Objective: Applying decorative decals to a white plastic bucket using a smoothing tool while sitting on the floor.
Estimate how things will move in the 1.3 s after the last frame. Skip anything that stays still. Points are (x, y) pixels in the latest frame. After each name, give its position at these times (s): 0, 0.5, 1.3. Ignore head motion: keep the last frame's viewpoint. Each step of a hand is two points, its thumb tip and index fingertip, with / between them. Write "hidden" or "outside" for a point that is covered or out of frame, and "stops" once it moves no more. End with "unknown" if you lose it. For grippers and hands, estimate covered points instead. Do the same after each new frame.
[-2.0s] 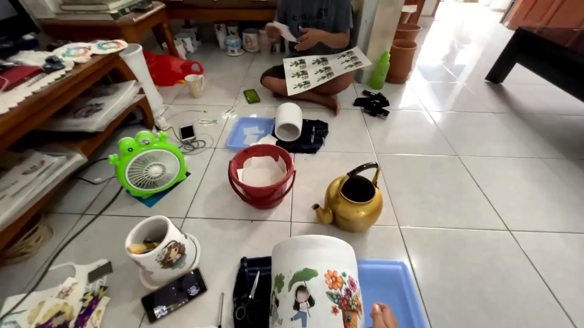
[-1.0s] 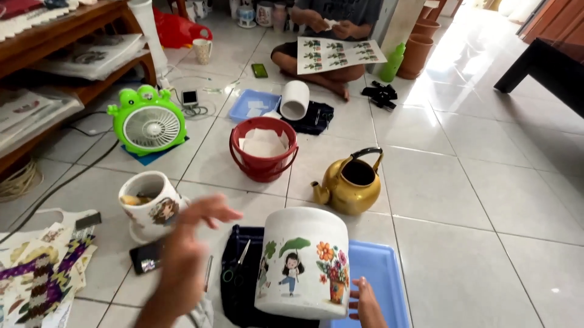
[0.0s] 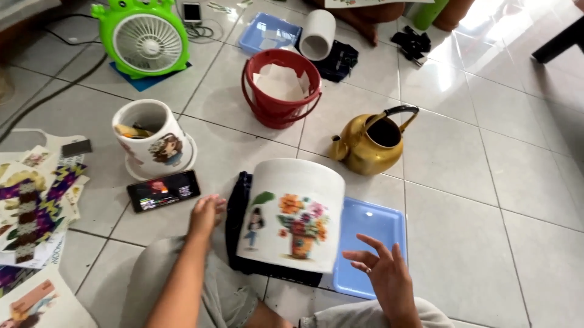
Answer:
large white bucket with girl and flower decals: (292, 215) (270, 207) (314, 223)
left hand: (212, 201)/(218, 199) (185, 183)/(218, 185) (207, 223)/(206, 217)
right hand: (392, 243)/(356, 238) (343, 238)/(335, 241) (378, 237)/(356, 241)

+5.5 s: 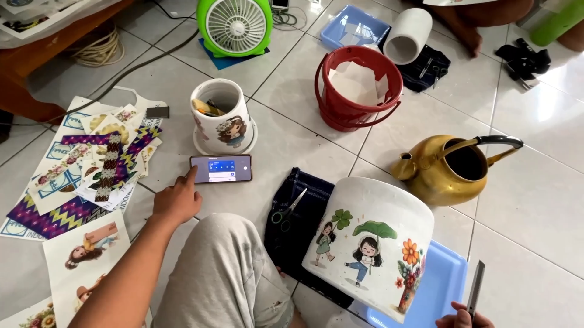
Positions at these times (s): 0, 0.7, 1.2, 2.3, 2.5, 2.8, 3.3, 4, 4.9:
large white bucket with girl and flower decals: (370, 246) (365, 232) (350, 222) (362, 226) (365, 229) (363, 234) (356, 232) stops
slim metal craft knife: (475, 292) (485, 311) outside (427, 292) (433, 280) (445, 275) (437, 277) (423, 268) (419, 268)
left hand: (194, 195)/(191, 169) (377, 200)/(384, 170) (410, 209)/(398, 177) (369, 291)/(392, 238) (380, 292)/(401, 240) (382, 293)/(406, 231) (403, 250)/(412, 214) (394, 220)/(408, 177) (391, 220)/(407, 176)
right hand: (466, 305)/(454, 305) outside/(490, 312) outside (417, 286)/(426, 267) (423, 274)/(430, 256) (435, 269)/(445, 253) (427, 272)/(434, 257) (411, 266)/(418, 247) (407, 267)/(414, 248)

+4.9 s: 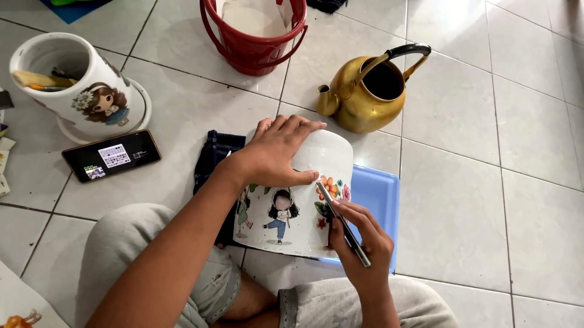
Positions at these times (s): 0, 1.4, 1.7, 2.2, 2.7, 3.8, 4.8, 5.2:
large white bucket with girl and flower decals: (295, 191) (294, 189) (290, 181) (287, 179) (287, 179) (289, 182) (290, 205) (287, 204)
slim metal craft knife: (344, 224) (386, 183) (362, 160) (349, 159) (347, 158) (354, 163) (331, 263) (325, 255)
left hand: (312, 177)/(320, 123) (316, 161)/(316, 121) (305, 173)/(301, 117) (300, 180)/(297, 111) (300, 179)/(296, 113) (300, 183)/(296, 115) (303, 198)/(298, 129) (302, 197)/(296, 129)
right hand: (333, 226)/(335, 205) (376, 182)/(371, 173) (347, 162)/(350, 162) (334, 162)/(342, 161) (332, 163)/(341, 161) (338, 164)/(347, 165) (318, 255)/(324, 235) (312, 249)/(318, 229)

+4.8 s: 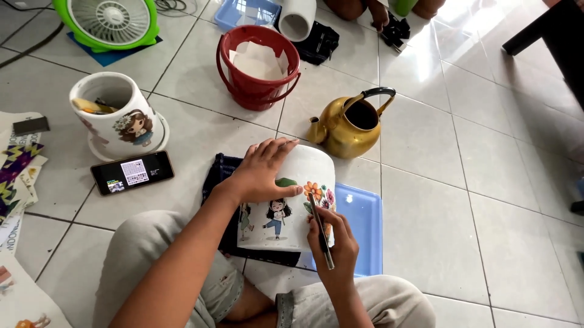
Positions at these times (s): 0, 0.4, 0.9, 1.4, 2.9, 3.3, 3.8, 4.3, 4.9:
large white bucket with girl and flower decals: (287, 198) (285, 197) (283, 197) (282, 197) (276, 193) (277, 194) (277, 194) (281, 196) (280, 198)
slim metal craft knife: (321, 231) (316, 227) (310, 228) (309, 234) (325, 208) (328, 200) (327, 202) (308, 231) (306, 238)
left hand: (298, 191)/(294, 139) (297, 191)/(293, 139) (296, 190)/(293, 138) (292, 190)/(290, 138) (279, 188)/(276, 138) unknown
right hand: (311, 226)/(316, 209) (306, 223)/(311, 206) (301, 224)/(304, 206) (299, 225)/(300, 208) (309, 210)/(303, 199) (313, 205)/(308, 194) (313, 207)/(307, 195) (298, 226)/(301, 210) (297, 232)/(299, 214)

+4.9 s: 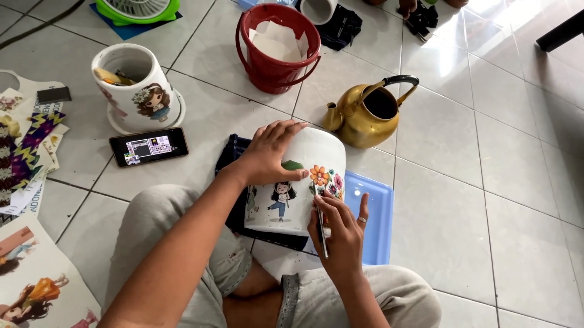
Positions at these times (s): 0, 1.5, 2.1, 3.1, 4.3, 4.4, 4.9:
large white bucket with girl and flower decals: (296, 182) (292, 179) (292, 174) stops
slim metal craft knife: (321, 222) (359, 198) (343, 202) (340, 199) (343, 175) (342, 173) (340, 169)
left hand: (303, 175)/(305, 122) (293, 173)/(294, 121) (294, 172)/(294, 118) (292, 171)/(291, 118) stops
right hand: (312, 217)/(315, 198) (346, 199)/(347, 186) (329, 196)/(332, 196) (327, 197)/(332, 194) (329, 181)/(329, 178) stops

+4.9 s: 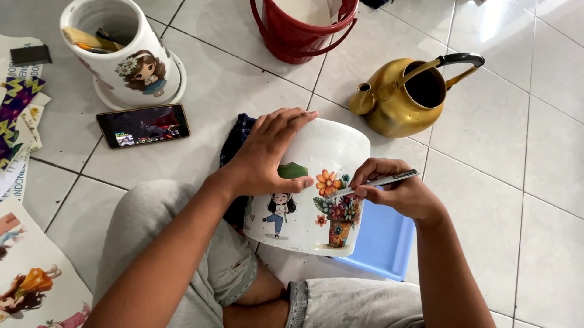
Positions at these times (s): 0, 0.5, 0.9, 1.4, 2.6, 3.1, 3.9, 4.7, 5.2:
large white bucket with girl and flower decals: (308, 187) (306, 190) (307, 198) (295, 213) (308, 197) (310, 195) stops
slim metal craft knife: (375, 183) (374, 184) (385, 189) (400, 223) (367, 247) (364, 243) (358, 253) (369, 241) (370, 235)
left hand: (312, 184)/(315, 115) (312, 186)/(314, 117) (310, 184)/(314, 122) (301, 241)/(296, 170) (308, 261)/(316, 198) (309, 261)/(319, 201) (305, 258)/(316, 200) stops
right hand: (359, 192)/(357, 186) (359, 192)/(357, 187) (370, 194)/(366, 190) (385, 215)/(379, 204) (354, 241)/(358, 228) (351, 243)/(354, 225) (339, 247)/(340, 235) (351, 245)/(350, 229) (352, 239)/(353, 225)

